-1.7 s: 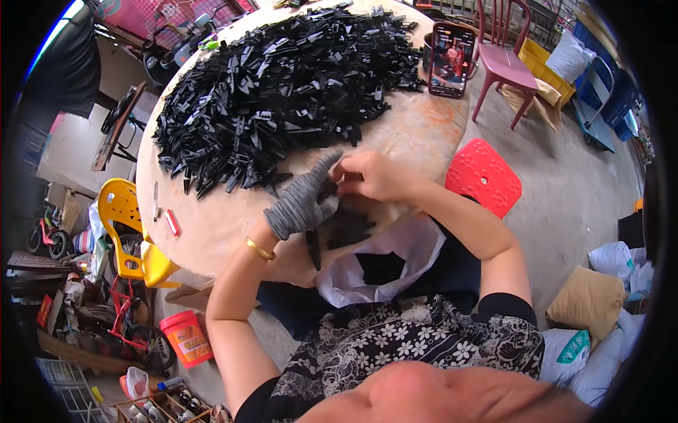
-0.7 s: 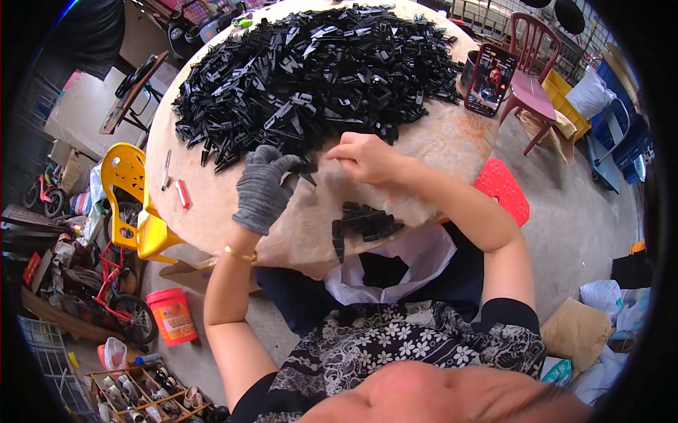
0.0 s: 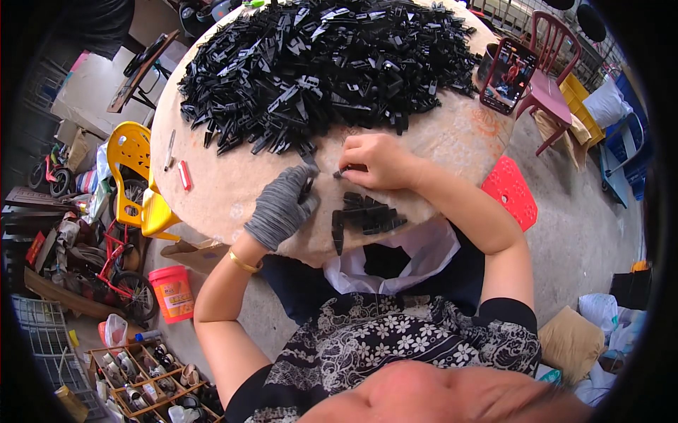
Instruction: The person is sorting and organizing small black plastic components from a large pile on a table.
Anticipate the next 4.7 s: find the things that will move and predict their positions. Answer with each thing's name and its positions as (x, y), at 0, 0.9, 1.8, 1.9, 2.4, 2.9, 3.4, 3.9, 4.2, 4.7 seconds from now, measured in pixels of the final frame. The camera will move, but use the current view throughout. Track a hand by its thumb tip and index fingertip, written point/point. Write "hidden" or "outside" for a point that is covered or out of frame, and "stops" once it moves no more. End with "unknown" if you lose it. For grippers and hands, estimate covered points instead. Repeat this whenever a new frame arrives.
black plastic clip half: (307, 186) (318, 182) (334, 179) (337, 177) (341, 174) (345, 170) (358, 187) stops
black plastic clip half: (341, 172) (341, 175) (342, 174) (343, 173) (345, 171) (347, 168) (359, 185) stops
black plastic clip half: hidden hidden hidden hidden hidden (310, 159) (316, 161) (320, 152) (331, 167) (331, 170)
black plastic clip half: hidden hidden hidden hidden hidden hidden (381, 117) (346, 159) (345, 163) (346, 168)
left hand: (315, 196)/(312, 177) (308, 193)/(313, 177) (331, 183)/(323, 174) (332, 185)/(325, 176) (334, 183)/(327, 174) (348, 198)/(344, 147) (301, 162)/(316, 146) (313, 162)/(315, 147) (329, 177)/(326, 163) (330, 177)/(327, 164)
right hand: (349, 175)/(346, 168) (349, 177)/(346, 171) (354, 178)/(353, 170) (348, 180)/(350, 171) (341, 186)/(340, 173) (347, 186)/(344, 172) (387, 119)/(379, 112) (352, 169)/(349, 160) (354, 167)/(348, 160) (353, 170)/(347, 165)

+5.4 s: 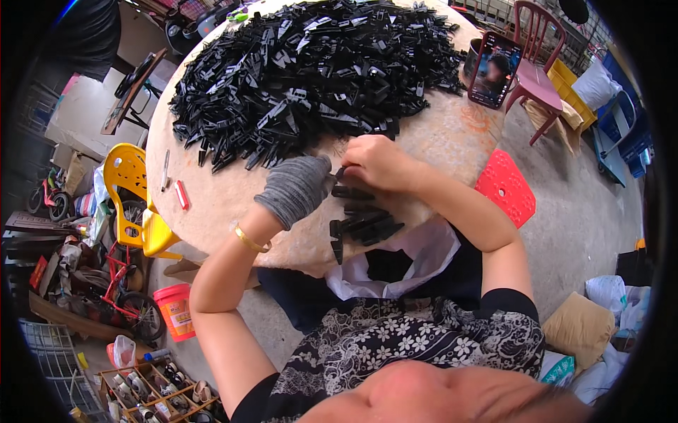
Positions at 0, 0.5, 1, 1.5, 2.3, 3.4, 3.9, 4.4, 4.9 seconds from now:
black plastic clip half: (332, 178) (336, 175) (342, 172) (345, 179) (356, 195) stops
black plastic clip half: (340, 173) (344, 172) (347, 171) (348, 178) (357, 192) stops
black plastic clip half: hidden hidden hidden hidden (313, 177) (321, 173) (325, 174) (333, 171) (336, 171)
black plastic clip half: hidden hidden hidden hidden (342, 150) (333, 170) (339, 170) stops
left hand: (328, 182)/(320, 175) (335, 180)/(326, 169) (332, 175)/(335, 146) (338, 193)/(340, 150) (308, 188)/(314, 174) (318, 179)/(318, 162) (319, 183)/(317, 173) (335, 175)/(325, 165) (337, 175)/(327, 164)
right hand: (349, 176)/(348, 168) (343, 176)/(346, 170) (351, 173)/(343, 163) (349, 182)/(341, 169) (346, 157)/(346, 149) (346, 174)/(337, 169) (346, 173)/(343, 165) (345, 170)/(344, 162) (345, 170)/(351, 166)

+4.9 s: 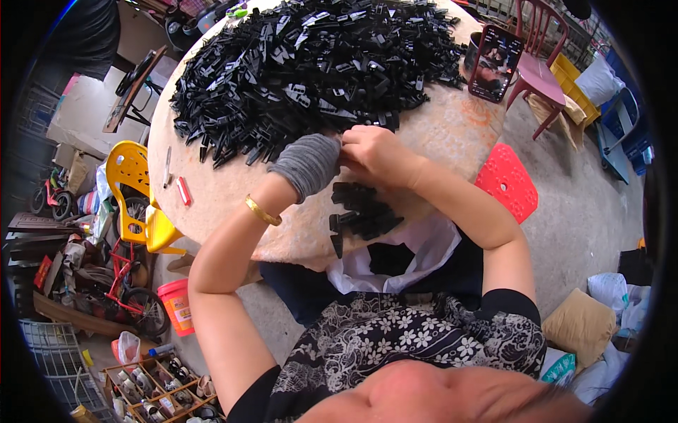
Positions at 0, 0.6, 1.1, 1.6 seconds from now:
black plastic clip half: (337, 163) (341, 163) (356, 172) (356, 172)
black plastic clip half: (341, 160) (343, 160) (357, 169) (357, 169)
black plastic clip half: hidden hidden (341, 106) (317, 144)
black plastic clip half: hidden hidden (357, 118) (347, 149)
left hand: (338, 167)/(327, 157) (342, 175)/(341, 126) (340, 120)/(347, 103) (319, 155)/(318, 137)
right hand: (346, 162)/(351, 158) (346, 168)/(344, 156) (364, 120)/(362, 110) (353, 152)/(349, 144)

